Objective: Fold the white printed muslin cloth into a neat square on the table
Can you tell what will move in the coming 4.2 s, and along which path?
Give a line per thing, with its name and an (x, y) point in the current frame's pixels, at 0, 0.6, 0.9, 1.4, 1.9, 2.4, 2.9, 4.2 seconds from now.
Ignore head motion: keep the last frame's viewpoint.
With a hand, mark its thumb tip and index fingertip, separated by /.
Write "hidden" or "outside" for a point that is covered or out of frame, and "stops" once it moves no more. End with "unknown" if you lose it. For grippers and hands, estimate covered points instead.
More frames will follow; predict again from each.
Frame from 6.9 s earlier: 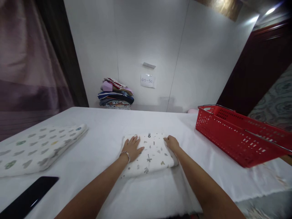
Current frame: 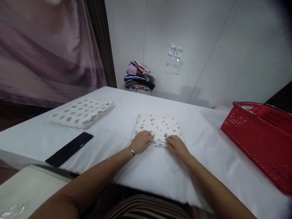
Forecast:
left hand: (153, 141)/(154, 139) (153, 141)/(153, 142) (153, 142)/(153, 142) (160, 150)/(163, 140) (160, 147)/(164, 139) (159, 147)/(163, 140) (159, 146)/(163, 140) (158, 145)/(162, 140)
right hand: (168, 144)/(165, 141) (168, 144)/(165, 143) (168, 144)/(165, 143) (176, 143)/(172, 143) (183, 138)/(184, 144) (180, 141)/(182, 145) (178, 141)/(181, 145) (183, 142)/(185, 144)

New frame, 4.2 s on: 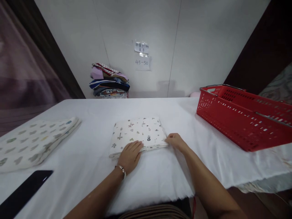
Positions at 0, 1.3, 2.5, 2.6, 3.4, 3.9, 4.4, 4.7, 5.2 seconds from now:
left hand: (140, 152)/(145, 145) (164, 142)/(163, 143) (165, 144)/(164, 146) (164, 144)/(165, 145) (159, 151)/(160, 139) (160, 155)/(162, 142) stops
right hand: (166, 140)/(168, 141) (166, 141)/(169, 143) (166, 141)/(170, 144) (166, 141)/(170, 144) (163, 137)/(167, 140) (163, 134)/(165, 137) (161, 129)/(162, 133) (157, 125)/(160, 128) (155, 121)/(158, 124)

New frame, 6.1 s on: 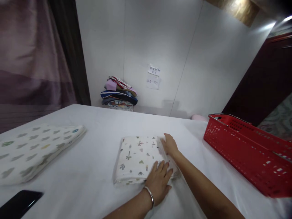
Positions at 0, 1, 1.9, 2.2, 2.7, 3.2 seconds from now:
white printed muslin cloth: (142, 157) (150, 159) (149, 158) (150, 159) (149, 158) (147, 157)
left hand: (174, 187)/(174, 170) (133, 191)/(137, 178) (118, 182)/(119, 180) (123, 177)/(128, 170) (140, 171)/(135, 157) (143, 157)/(137, 147)
right hand: (162, 140)/(164, 136) (162, 162)/(163, 152) (162, 162)/(163, 152) (161, 162)/(162, 152) (161, 162)/(162, 152) (153, 151)/(156, 142)

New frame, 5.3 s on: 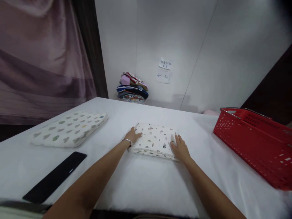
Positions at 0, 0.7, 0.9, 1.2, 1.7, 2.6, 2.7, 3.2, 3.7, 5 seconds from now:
left hand: (141, 133)/(135, 127) (145, 149)/(147, 145) (145, 150)/(147, 150) (145, 150)/(146, 151) (149, 149)/(150, 145) (149, 143)/(146, 135) (148, 145)/(146, 137) (147, 145)/(144, 136) (139, 141)/(132, 135) (134, 148)/(135, 147)
right hand: (172, 143)/(175, 136) (160, 154)/(157, 148) (158, 153)/(155, 150) (158, 152)/(156, 152) (159, 155)/(155, 152) (158, 149)/(158, 141) (161, 143)/(162, 136) (168, 140)/(169, 134) (173, 149)/(176, 141) (143, 151)/(142, 150)

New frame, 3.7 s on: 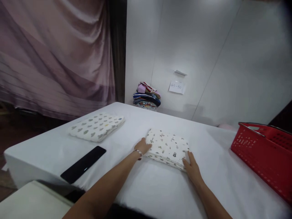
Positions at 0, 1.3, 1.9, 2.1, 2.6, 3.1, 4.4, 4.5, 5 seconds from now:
white printed muslin cloth: (168, 148) (164, 146) (165, 146) (165, 146) (166, 146) (166, 147) (163, 146) stops
left hand: (150, 144)/(145, 138) (146, 150)/(147, 150) (146, 151)/(147, 149) (146, 150)/(147, 150) (145, 151)/(146, 151) (152, 147)/(151, 148) (162, 148)/(161, 141) (167, 150)/(166, 143) (167, 154)/(166, 146)
right hand: (184, 158)/(188, 151) (154, 154)/(153, 153) (155, 154)/(153, 154) (155, 155)/(153, 154) (154, 156)/(153, 156) (154, 158)/(152, 154) (170, 158)/(171, 151) (171, 158)/(171, 152) (190, 143)/(189, 145)

